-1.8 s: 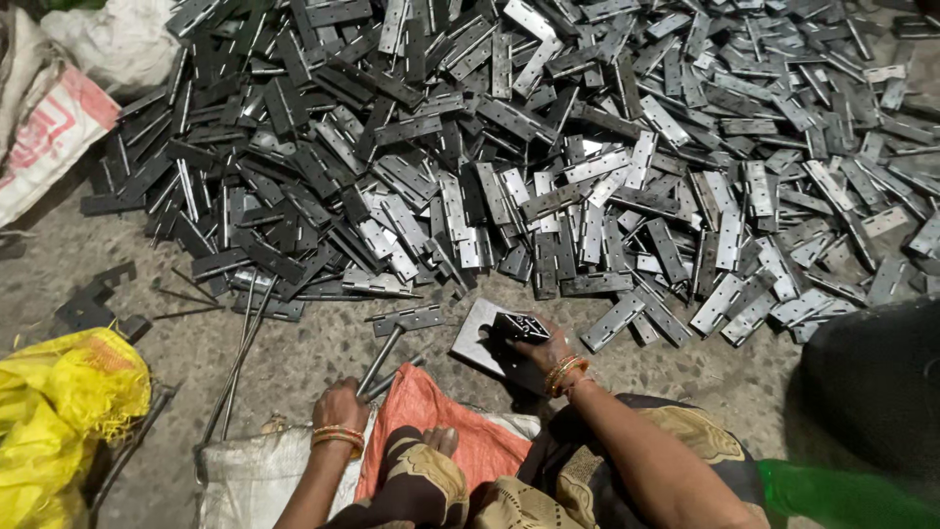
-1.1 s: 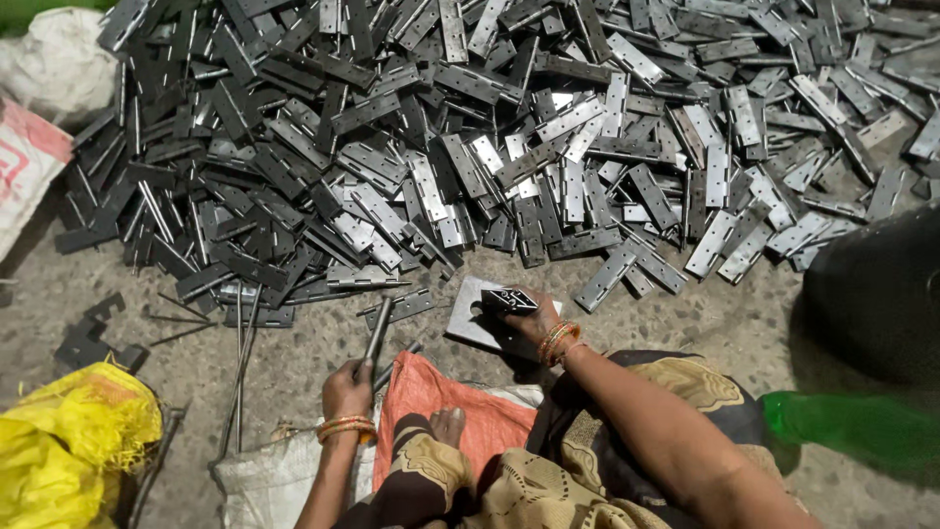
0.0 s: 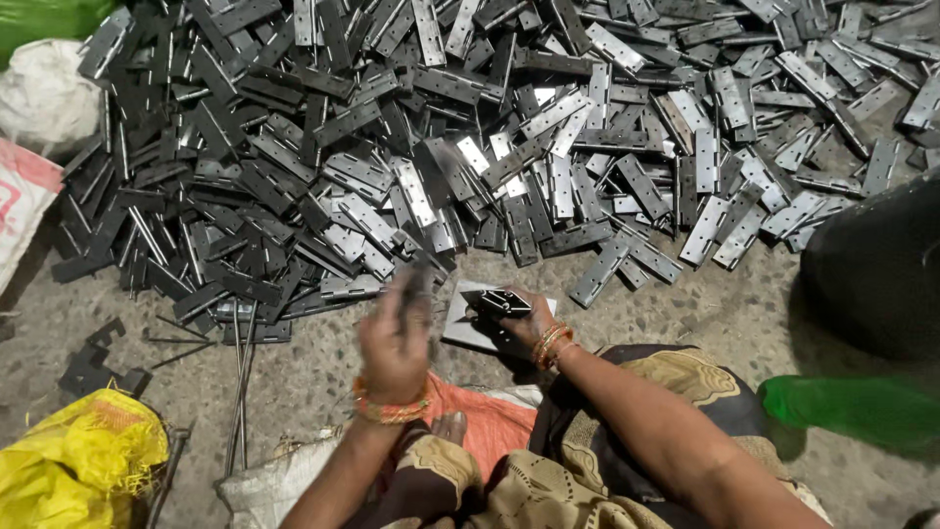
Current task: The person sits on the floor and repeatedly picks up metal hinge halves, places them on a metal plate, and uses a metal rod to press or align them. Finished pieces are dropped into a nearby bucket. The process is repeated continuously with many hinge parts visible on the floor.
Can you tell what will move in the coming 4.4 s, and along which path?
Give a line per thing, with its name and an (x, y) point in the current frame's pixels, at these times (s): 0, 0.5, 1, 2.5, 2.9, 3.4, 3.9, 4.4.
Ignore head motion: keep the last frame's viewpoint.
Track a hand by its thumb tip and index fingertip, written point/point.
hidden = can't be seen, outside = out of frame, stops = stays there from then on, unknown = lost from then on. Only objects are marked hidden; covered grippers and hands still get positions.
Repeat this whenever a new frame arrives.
long steel bolt: (423, 257) (491, 309) (506, 329) (348, 252) (447, 311) (507, 323) (432, 298) (431, 263)
left hand: (417, 306)/(418, 281) (471, 343)/(469, 320) (485, 344)/(487, 324) (391, 315)/(382, 289) (443, 334)/(439, 318) (477, 348)/(480, 328) (430, 333)/(430, 309) (425, 327)/(415, 295)

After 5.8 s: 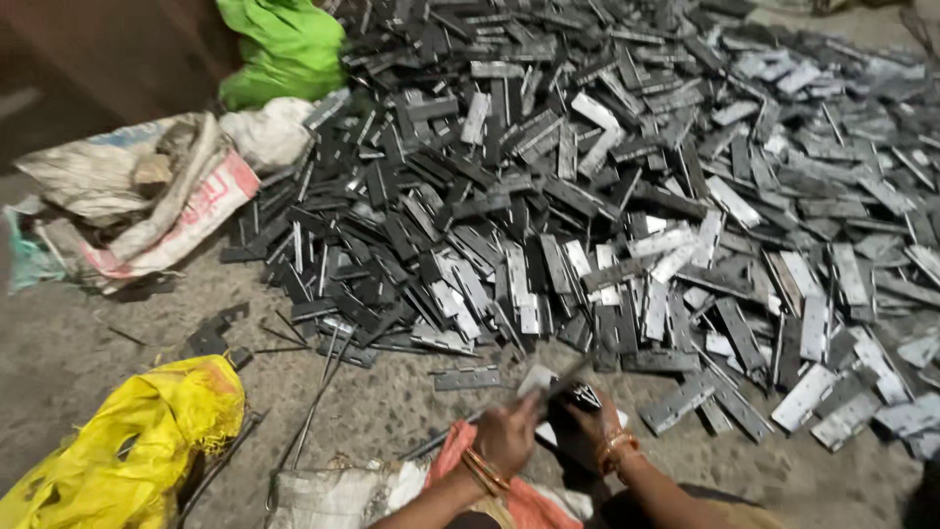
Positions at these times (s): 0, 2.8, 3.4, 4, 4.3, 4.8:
long steel bolt: (555, 388) hidden (414, 408) stops
right hand: (558, 397)/(563, 377) outside outside (917, 395)/outside (661, 373)/(677, 361) (623, 388)/(626, 380)

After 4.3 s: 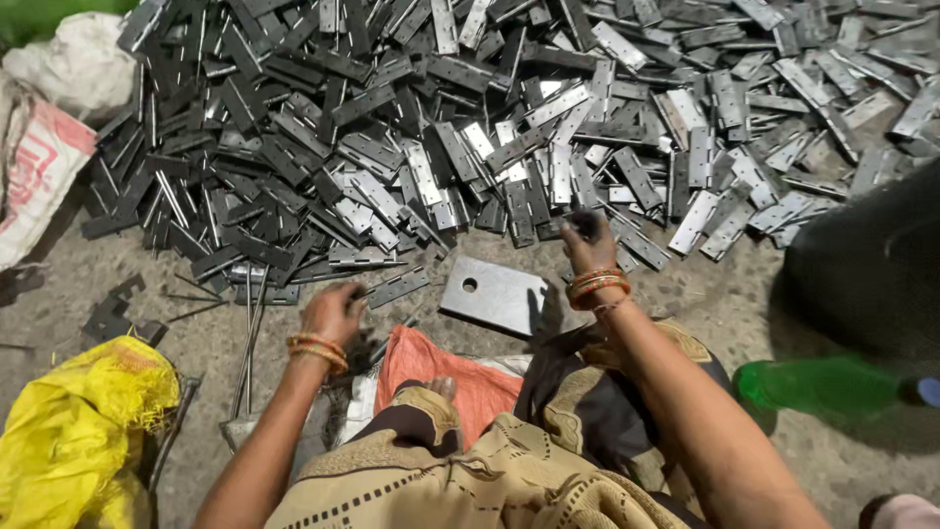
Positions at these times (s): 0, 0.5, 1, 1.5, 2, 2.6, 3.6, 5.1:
steel hinge with pin: (397, 288) (397, 288) (397, 288) (397, 288) (397, 288) (393, 284) (483, 194) (502, 269)
narrow dark hinge piece: (425, 231) (425, 231) (413, 230) (89, 316) hidden hidden hidden hidden
left hand: (363, 302)/(362, 287) (434, 256)/(424, 246) (418, 219)/(412, 229) (104, 330)/(130, 324) (356, 268)/(358, 270) (430, 267)/(431, 255) (477, 220)/(469, 209) (490, 304)/(486, 298)
right hand: (564, 223)/(577, 209) (538, 248)/(541, 241) (535, 251)/(535, 245) (535, 254)/(535, 246) (533, 261)/(535, 251) (525, 270)/(527, 259) (536, 258)/(539, 244) (509, 279)/(517, 255)

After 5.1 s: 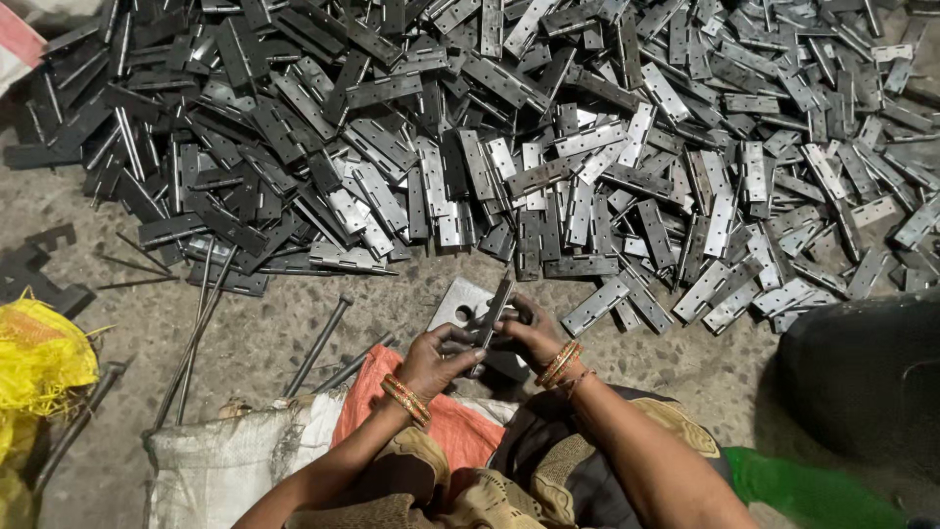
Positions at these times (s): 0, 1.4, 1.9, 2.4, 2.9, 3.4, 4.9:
long steel bolt: (319, 347) (321, 339) (322, 341) (333, 312) (525, 218) (468, 234) (460, 318)
steel hinge with pin: (495, 313) (514, 282) (511, 286) (502, 293) (503, 296) (497, 299) (483, 323)
left hand: (478, 354)/(473, 344) (304, 378)/(292, 371) (298, 381)/(288, 372) (320, 334)/(308, 335) (480, 264)/(478, 241) (440, 276)/(435, 257) (441, 348)/(433, 344)
right hand: (500, 324)/(510, 296) (523, 300)/(528, 267) (517, 306)/(525, 270) (509, 299)/(515, 283) (507, 300)/(514, 286) (509, 307)/(513, 292) (537, 298)/(536, 278)

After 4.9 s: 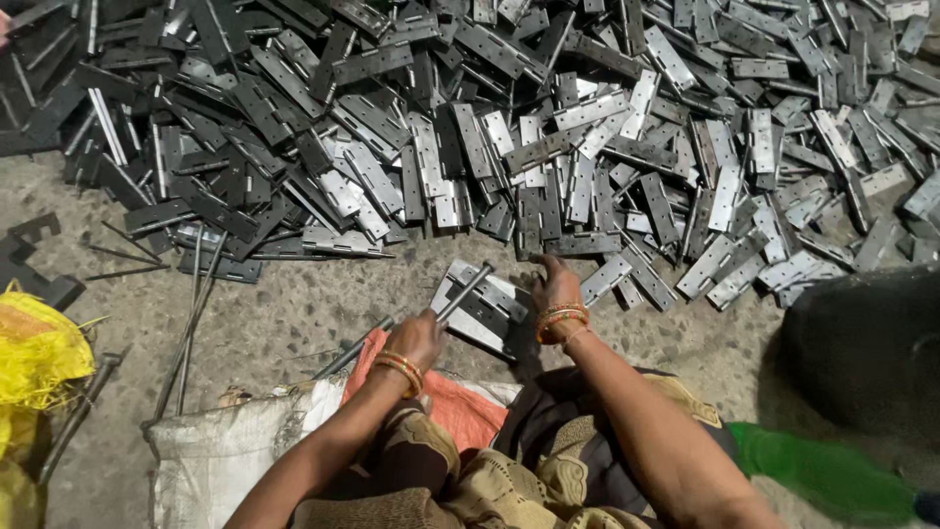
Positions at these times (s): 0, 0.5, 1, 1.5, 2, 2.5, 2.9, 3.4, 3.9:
long steel bolt: (460, 298) (453, 309) (445, 310) (434, 300) (447, 317) (457, 314) (440, 315) (411, 327) (407, 328)
steel hinge with pin: (488, 297) (488, 297) (488, 297) (485, 294) (501, 290) (501, 289) (501, 287) (519, 275) (539, 284)
left hand: (441, 328)/(433, 325) (436, 338)/(425, 340) (422, 338)/(413, 336) (420, 329)/(409, 325) (420, 337)/(416, 334) (424, 338)/(427, 337) (425, 333)/(423, 323) (393, 355)/(386, 353) (392, 355)/(382, 352)
right hand: (537, 276)/(536, 256) (545, 262)/(545, 244) (539, 263)/(541, 244) (497, 308)/(511, 277) (522, 295)/(534, 280) (520, 298)/(539, 289) (521, 293)/(537, 284) (527, 274)/(531, 264) (530, 273)/(536, 260)

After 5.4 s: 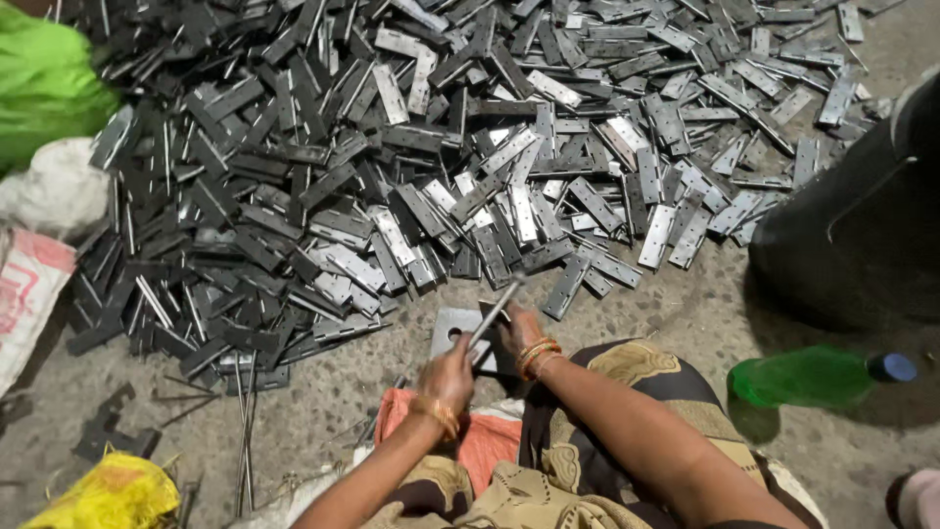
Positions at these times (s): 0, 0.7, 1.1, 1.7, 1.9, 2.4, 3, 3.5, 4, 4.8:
long steel bolt: (491, 317) (468, 307) (405, 264) (443, 329) (420, 281) (456, 325) (369, 373) (385, 387) (384, 389) hidden
steel hinge with pin: (496, 316) (499, 313) (492, 318) (491, 320) (492, 320) (490, 322) (528, 314) (531, 324) (528, 335) (534, 333)
left hand: (470, 347)/(472, 327) (464, 319)/(466, 295) (402, 315)/(394, 295) (432, 355)/(428, 339) (412, 328)/(404, 305) (437, 361)/(435, 344) (351, 399)/(345, 396) (359, 419)/(353, 415) (364, 416)/(353, 412) (409, 309)/(399, 293)
right hand: (495, 317)/(497, 301) (498, 315)/(498, 294) (492, 320)/(490, 293) (490, 323)/(488, 294) (495, 322)/(490, 298) (487, 326)/(486, 312) (520, 287)/(530, 281) (522, 299)/(543, 301) (531, 316)/(543, 309) (534, 270)/(533, 261)

